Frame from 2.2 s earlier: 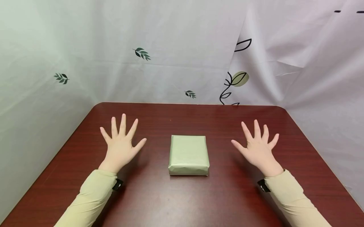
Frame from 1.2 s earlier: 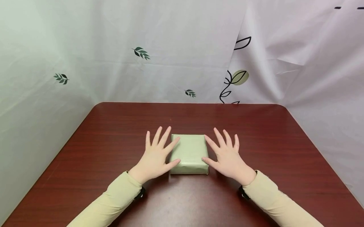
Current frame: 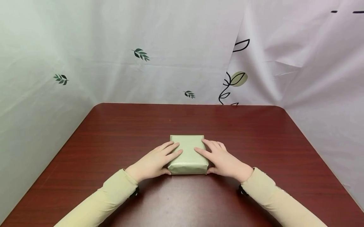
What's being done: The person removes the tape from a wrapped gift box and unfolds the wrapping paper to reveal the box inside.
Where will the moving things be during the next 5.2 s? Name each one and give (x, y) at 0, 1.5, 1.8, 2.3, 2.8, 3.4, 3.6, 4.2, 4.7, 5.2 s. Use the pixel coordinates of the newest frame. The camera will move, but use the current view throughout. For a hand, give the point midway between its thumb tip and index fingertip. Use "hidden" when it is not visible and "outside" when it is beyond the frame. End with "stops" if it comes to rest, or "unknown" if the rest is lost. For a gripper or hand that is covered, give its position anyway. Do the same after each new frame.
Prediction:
green wrapped gift box: (188, 154) (183, 149) (185, 149) (186, 146) (190, 141) (187, 142) stops
strip of clear tape: hidden hidden hidden (182, 155) (185, 147) (183, 145) (182, 146) (183, 143) stops
left hand: (173, 165) (171, 147) (169, 143) (168, 133) (169, 132) (167, 137) (167, 137) (168, 136) (165, 136) (165, 133)
right hand: (199, 163) (198, 147) (200, 142) (203, 139) (205, 134) (200, 136) (198, 136) (199, 138) (203, 136) (205, 138)

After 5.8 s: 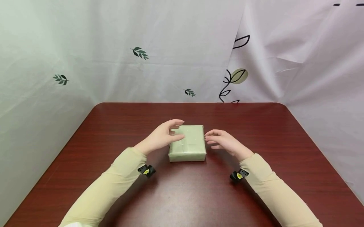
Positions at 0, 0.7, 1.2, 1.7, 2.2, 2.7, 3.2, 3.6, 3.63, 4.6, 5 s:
left hand: (182, 130) (193, 142) (193, 145) (193, 145) (197, 149) (201, 149) stops
right hand: (203, 138) (201, 142) (201, 143) (203, 141) (206, 143) (214, 144) (221, 149) (220, 148) (220, 148) (216, 144) (209, 149)

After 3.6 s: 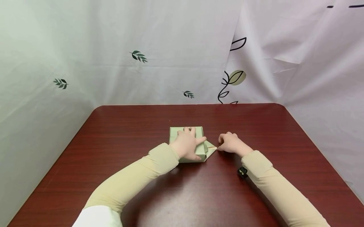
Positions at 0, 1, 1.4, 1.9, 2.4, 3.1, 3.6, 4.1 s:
green wrapped gift box: (189, 144) (189, 145) (190, 145) (189, 145) (188, 146) (188, 147) (187, 154) (193, 158)
strip of clear tape: hidden hidden hidden hidden hidden hidden (189, 153) (197, 155)
left hand: (202, 150) (202, 150) (202, 150) (201, 150) (189, 136) (179, 134) (178, 142) (182, 152)
right hand: (218, 148) (215, 145) (208, 150) (203, 151) (201, 150) (199, 145) stops

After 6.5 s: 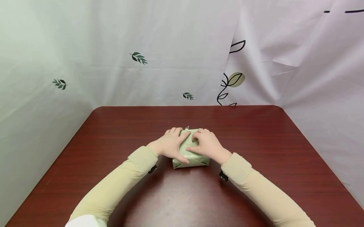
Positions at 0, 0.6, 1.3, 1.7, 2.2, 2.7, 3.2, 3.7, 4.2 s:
strip of clear tape: hidden hidden hidden hidden hidden (192, 143) (192, 141) (195, 140) (199, 137)
right hand: (188, 148) (189, 147) (189, 146) (187, 147) (189, 146) (189, 146) (190, 144) (192, 142) (196, 140)

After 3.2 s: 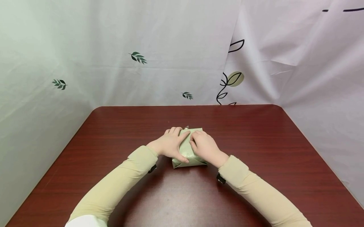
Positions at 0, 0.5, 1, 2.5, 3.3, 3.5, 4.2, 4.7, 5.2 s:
strip of clear tape: (192, 140) (194, 139) (198, 137) (207, 139) (202, 142) (202, 142) (202, 142) (202, 142) (200, 137)
right hand: (189, 144) (191, 142) (196, 139) (206, 140) (207, 142) (210, 140) (204, 150) stops

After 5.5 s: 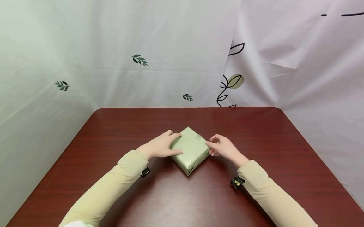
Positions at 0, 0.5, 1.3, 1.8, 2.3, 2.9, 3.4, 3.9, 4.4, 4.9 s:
green wrapped gift box: (189, 150) (187, 147) (187, 143) stops
strip of clear tape: (197, 137) (191, 131) (186, 128) stops
right hand: (206, 144) (204, 139) (199, 136) (196, 140) (196, 140) (197, 139) (198, 139) (198, 140) (199, 138) (201, 137)

